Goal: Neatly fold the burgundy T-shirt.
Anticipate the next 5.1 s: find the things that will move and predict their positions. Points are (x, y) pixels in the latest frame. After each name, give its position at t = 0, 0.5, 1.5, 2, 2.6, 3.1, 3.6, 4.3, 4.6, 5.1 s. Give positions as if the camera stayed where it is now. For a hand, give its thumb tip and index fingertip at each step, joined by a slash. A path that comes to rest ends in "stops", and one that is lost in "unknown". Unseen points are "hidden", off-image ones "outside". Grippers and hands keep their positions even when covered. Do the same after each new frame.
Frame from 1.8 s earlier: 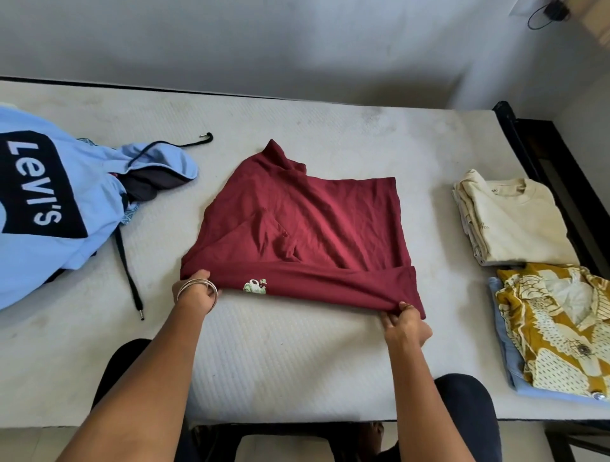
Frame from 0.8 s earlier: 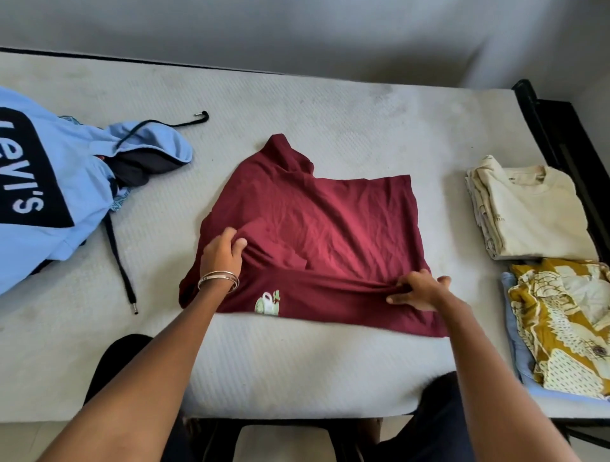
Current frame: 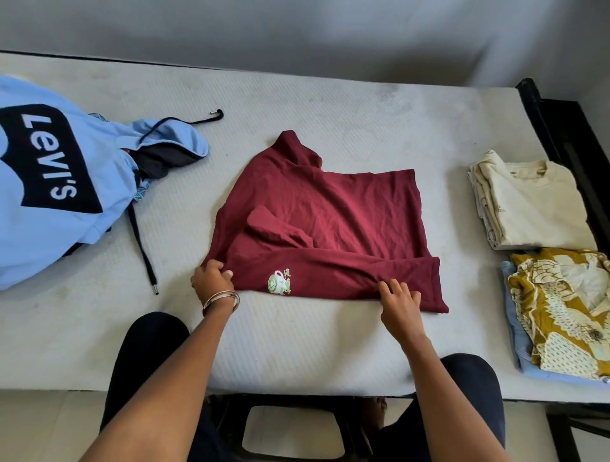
left hand: (225, 274)/(218, 268) (242, 266)/(224, 251) (212, 280)/(228, 265) (233, 273)/(230, 277) (236, 269)/(230, 264) (271, 284)/(268, 266) (275, 285)/(317, 261) (311, 279)/(328, 269) (309, 288)/(315, 259) (307, 295)/(321, 258)
right hand: (397, 318)/(385, 299) (285, 234)/(294, 218) (339, 273)/(323, 262) (327, 235)/(324, 247) (301, 261)/(327, 253) (349, 266)/(359, 256) (449, 282)/(463, 280) (421, 277)/(420, 272) (406, 274)/(404, 255) (406, 265)/(409, 259)

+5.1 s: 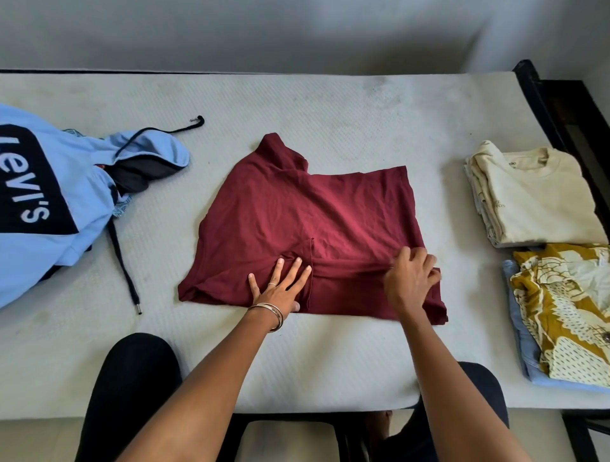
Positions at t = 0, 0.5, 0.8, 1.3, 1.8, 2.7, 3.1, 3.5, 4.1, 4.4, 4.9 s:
burgundy T-shirt: (311, 238) (309, 241) (314, 238) (319, 244) (319, 242) (311, 261) (312, 270) (313, 272) (309, 265) (313, 266) (307, 265)
left hand: (296, 306)/(309, 267) (295, 304)/(309, 270) (256, 208)/(257, 199) (260, 164)/(246, 158) (246, 148)/(239, 149) (228, 274)/(245, 253) (223, 268)/(255, 238) (199, 248)/(225, 213) (200, 199)/(189, 204) (207, 208)/(193, 209) (231, 222)/(235, 229)
right hand: (399, 270)/(402, 263) (320, 287)/(324, 260) (374, 225)/(386, 211) (376, 180)/(377, 174) (381, 189)/(383, 172) (413, 285)/(410, 277) (278, 259)/(262, 219) (273, 257)/(273, 244) (262, 277)/(263, 268) (262, 280)/(247, 273) (247, 251)/(253, 248)

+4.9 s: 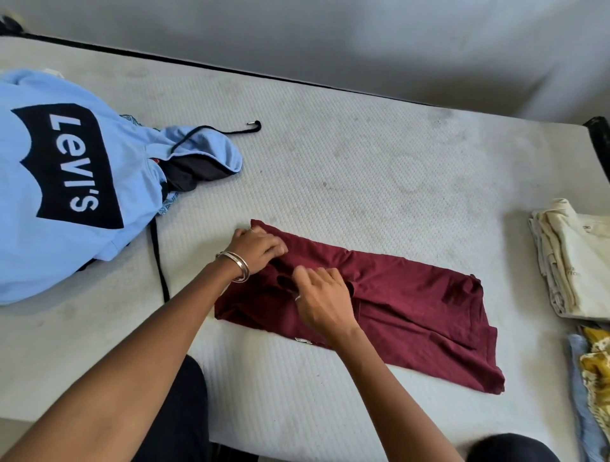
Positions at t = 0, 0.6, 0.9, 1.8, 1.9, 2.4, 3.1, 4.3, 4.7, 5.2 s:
left hand: (285, 244)/(284, 250) (273, 231)/(275, 233) (268, 233)/(268, 235) (349, 311)/(354, 278) (366, 318)/(362, 287) (383, 299)/(383, 298) (388, 311)/(395, 311) (371, 299)/(378, 279) (359, 316)/(367, 266) (381, 317)/(386, 313)
right hand: (301, 281)/(308, 278) (346, 272)/(357, 255) (354, 278)/(357, 270) (462, 310)/(476, 299) (477, 305)/(493, 300) (482, 275)/(482, 280) (494, 270)/(495, 278) (473, 301)/(480, 284) (484, 345)/(501, 327) (495, 325)/(498, 332)

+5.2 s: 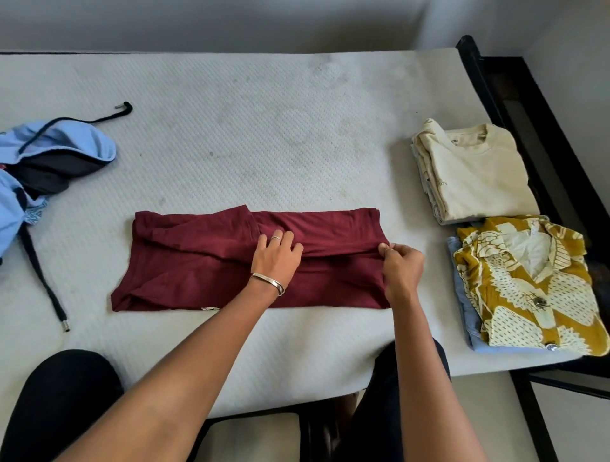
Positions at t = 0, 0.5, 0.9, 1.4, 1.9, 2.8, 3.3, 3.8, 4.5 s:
burgundy T-shirt: (255, 260) (256, 260) (258, 262) (260, 260) (262, 258) (249, 261) (207, 253) (197, 259) (202, 261)
left hand: (285, 267)/(287, 262) (310, 281)/(325, 254) (362, 270)/(359, 254) (355, 276)/(352, 278) (373, 240)/(373, 235) (346, 218)/(348, 242) (175, 198)/(186, 207) (148, 252)/(120, 224) (213, 275)/(196, 232)
right hand: (381, 247)/(383, 252) (371, 264)/(389, 263) (404, 261)/(402, 247) (378, 258)/(377, 243) (395, 233)/(393, 235) (347, 263)/(340, 246) (288, 254)/(276, 243) (234, 242)/(260, 233) (254, 211)/(258, 217)

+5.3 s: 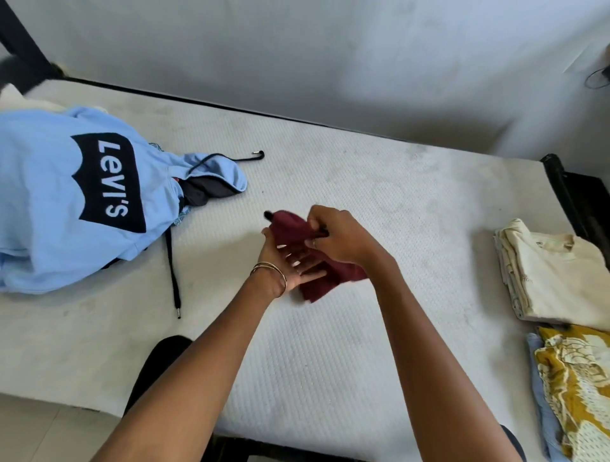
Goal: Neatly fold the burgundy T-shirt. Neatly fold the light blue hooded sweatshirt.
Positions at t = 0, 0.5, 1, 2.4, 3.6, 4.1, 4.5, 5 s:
burgundy T-shirt: (315, 262) (331, 309) (330, 313) outside outside outside stops
light blue Levi's hooded sweatshirt: (81, 195) (81, 195) (81, 195) (81, 195) (81, 195) (81, 195) (81, 195) (53, 188)
left hand: (278, 226)/(312, 242) (306, 310)/(282, 291) (300, 320)/(284, 313) (579, 277)/(561, 240) (494, 293)/(496, 291) (295, 256)/(306, 256) (83, 259)/(54, 248) (37, 218)/(19, 235)
right hand: (311, 240)/(317, 231) (316, 372)/(307, 356) (357, 323)/(368, 326) outside (552, 304)/(547, 282) (359, 256)/(344, 248) (186, 245)/(181, 239) (170, 257)/(167, 255)

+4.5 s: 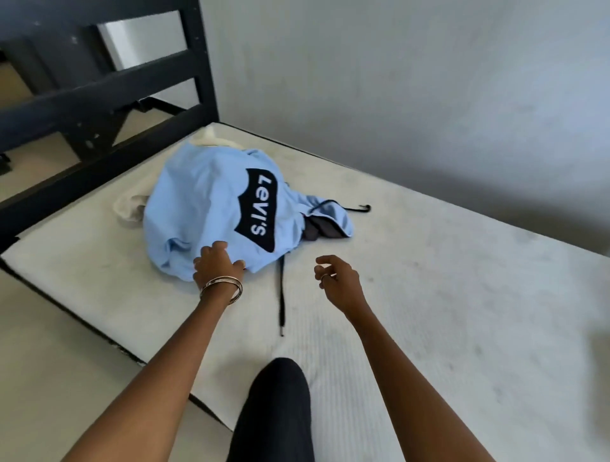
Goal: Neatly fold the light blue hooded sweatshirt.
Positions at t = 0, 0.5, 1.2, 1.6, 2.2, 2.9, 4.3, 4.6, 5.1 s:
light blue Levi's hooded sweatshirt: (227, 210) (225, 205) (376, 219) (463, 302) (499, 331) (531, 343) (445, 330) (532, 159) (455, 287)
left hand: (237, 262)/(219, 248) (210, 224)/(200, 233) (446, 35)/(444, 85) outside/(554, 162) (606, 129)/(578, 171) (604, 333)/(595, 233) (389, 241)/(381, 228) (495, 41)/(496, 29) (363, 264)/(385, 261)
right hand: (319, 272)/(315, 265) (292, 279)/(288, 276) (464, 195)/(446, 189) outside outside outside (594, 349)/(589, 332) outside (603, 379)/(563, 343)

